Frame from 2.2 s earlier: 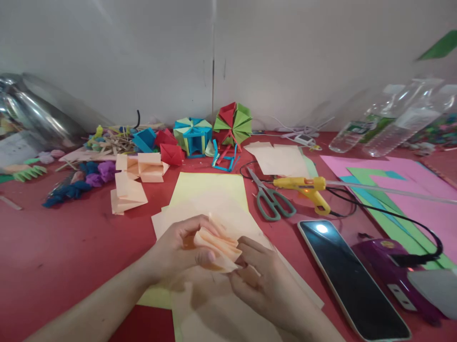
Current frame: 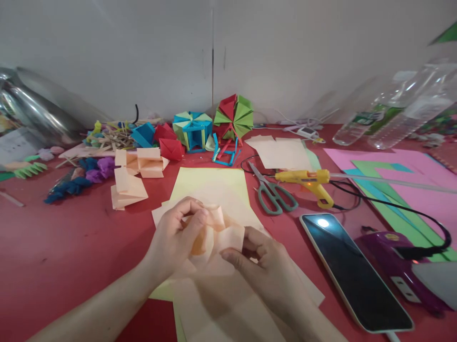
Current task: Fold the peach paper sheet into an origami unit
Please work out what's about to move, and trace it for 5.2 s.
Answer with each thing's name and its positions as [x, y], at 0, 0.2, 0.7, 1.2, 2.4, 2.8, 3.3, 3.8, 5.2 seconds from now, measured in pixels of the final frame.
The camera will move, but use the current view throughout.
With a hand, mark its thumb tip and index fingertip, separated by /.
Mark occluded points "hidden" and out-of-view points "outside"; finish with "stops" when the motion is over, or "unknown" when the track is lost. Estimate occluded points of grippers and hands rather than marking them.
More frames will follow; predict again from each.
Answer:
partly folded peach origami paper: [216, 236] [219, 232] [217, 214] [214, 217] [214, 218] [220, 229] [224, 240] [225, 228] [240, 238]
left hand: [207, 207]/[204, 221] [186, 197]/[197, 193] [219, 221]/[227, 228] [223, 226]/[227, 242] [212, 220]/[224, 234] [219, 236]/[221, 250] [218, 229]/[226, 258] [223, 233]/[220, 251] [227, 248]/[222, 249]
right hand: [224, 249]/[226, 244] [229, 240]/[227, 233] [235, 236]/[236, 238] [232, 241]/[237, 259] [239, 234]/[240, 258] [246, 229]/[247, 219] [242, 231]/[246, 227] [246, 227]/[252, 209] [255, 233]/[252, 225]

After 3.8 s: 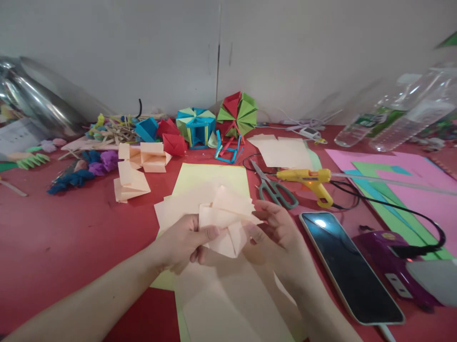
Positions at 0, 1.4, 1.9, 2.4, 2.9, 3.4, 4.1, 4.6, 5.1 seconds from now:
partly folded peach origami paper: [227, 222] [242, 232] [248, 247] [239, 253] [231, 253] [229, 219] [232, 225] [233, 239] [228, 234]
left hand: [225, 227]/[222, 244] [229, 241]/[223, 243] [224, 245]/[208, 253] [231, 236]/[211, 252] [219, 215]/[213, 249] [216, 215]/[215, 231] [225, 235]/[223, 216] [218, 238]/[221, 237] [226, 244]/[223, 224]
right hand: [248, 222]/[254, 206] [257, 228]/[254, 220] unknown

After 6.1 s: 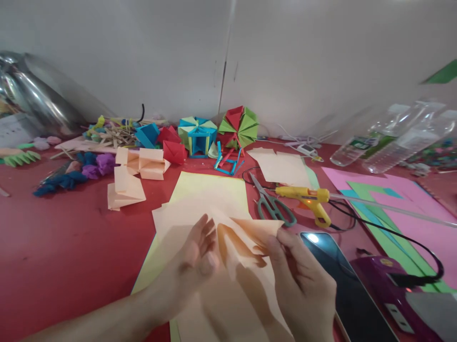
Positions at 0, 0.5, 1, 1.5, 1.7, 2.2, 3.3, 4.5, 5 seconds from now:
partly folded peach origami paper: [241, 243] [220, 243] [224, 244] [226, 246] [229, 247] [233, 250] [243, 269] [241, 210] [239, 220]
left hand: [213, 251]/[216, 213] [224, 250]/[237, 234] [229, 253]/[240, 250] [218, 257]/[208, 212] [216, 258]/[213, 213] [216, 259]/[224, 218] [224, 254]/[232, 252] [209, 212]/[217, 196] [208, 219]/[224, 208]
right hand: [272, 241]/[267, 235] [224, 275]/[228, 243] [227, 274]/[227, 238] [229, 262]/[223, 234] [240, 257]/[231, 229] [252, 255]/[235, 234] [248, 240]/[238, 212] [252, 208]/[244, 206] [246, 230]/[244, 227]

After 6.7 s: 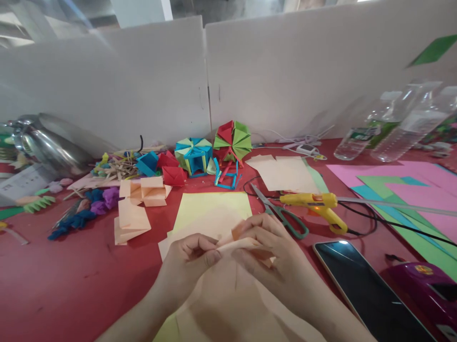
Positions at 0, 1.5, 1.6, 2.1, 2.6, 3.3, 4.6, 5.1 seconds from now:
partly folded peach origami paper: [232, 249] [223, 249] [222, 249] [221, 248] [222, 251] [222, 256] [225, 262] [230, 258]
left hand: [222, 252]/[217, 256] [210, 251]/[216, 255] [211, 249]/[213, 245] [219, 253]/[222, 231] [223, 261]/[227, 244] [223, 255]/[228, 249] [215, 259]/[226, 259] [215, 257]/[224, 257]
right hand: [241, 248]/[239, 253] [237, 248]/[233, 251] [237, 247]/[233, 250] [230, 249]/[221, 251] [228, 253]/[223, 258] [230, 252]/[225, 260] [225, 256]/[228, 263] [231, 258]/[232, 257]

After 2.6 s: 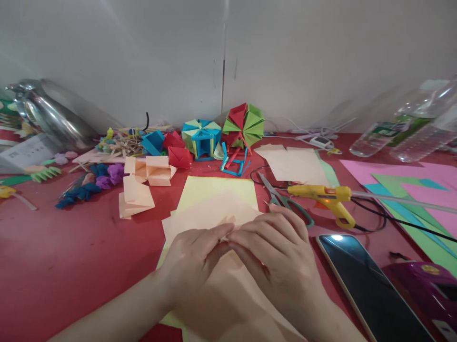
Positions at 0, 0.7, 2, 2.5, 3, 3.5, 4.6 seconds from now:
partly folded peach origami paper: [228, 233] [229, 237] [232, 243] [237, 240] [235, 236] [238, 240] [230, 244]
left hand: [228, 242]/[233, 227] [229, 236]/[234, 232] [221, 239]/[232, 240] [221, 238]/[231, 239] [217, 233]/[225, 235] [224, 231]/[228, 238] [225, 241]/[229, 250]
right hand: [236, 235]/[230, 239] [238, 234]/[232, 241] [233, 237]/[235, 244] [238, 239]/[239, 239] [244, 235]/[244, 235] [257, 219]/[252, 222] [238, 235]/[228, 239]

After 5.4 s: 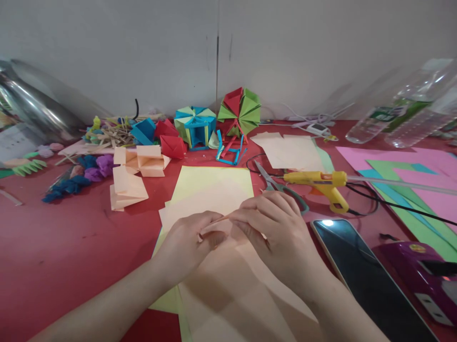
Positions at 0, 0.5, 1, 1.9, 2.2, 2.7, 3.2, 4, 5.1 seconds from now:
partly folded peach origami paper: [227, 225] [227, 227] [227, 227] [228, 233] [225, 218] [228, 216] [214, 205] [207, 200] [215, 206]
left hand: [218, 230]/[228, 226] [215, 230]/[226, 223] [224, 225]/[228, 225] [225, 235]/[223, 241] [215, 215]/[213, 235] [229, 226]/[235, 228] [205, 198]/[214, 205] [212, 204]/[209, 221] unknown
right hand: [240, 216]/[231, 221] [239, 217]/[233, 226] [237, 218]/[232, 227] [235, 225]/[231, 233] [272, 195]/[269, 203] [230, 214]/[236, 191] [231, 217]/[231, 196] [226, 218]/[231, 234] [210, 232]/[218, 252]

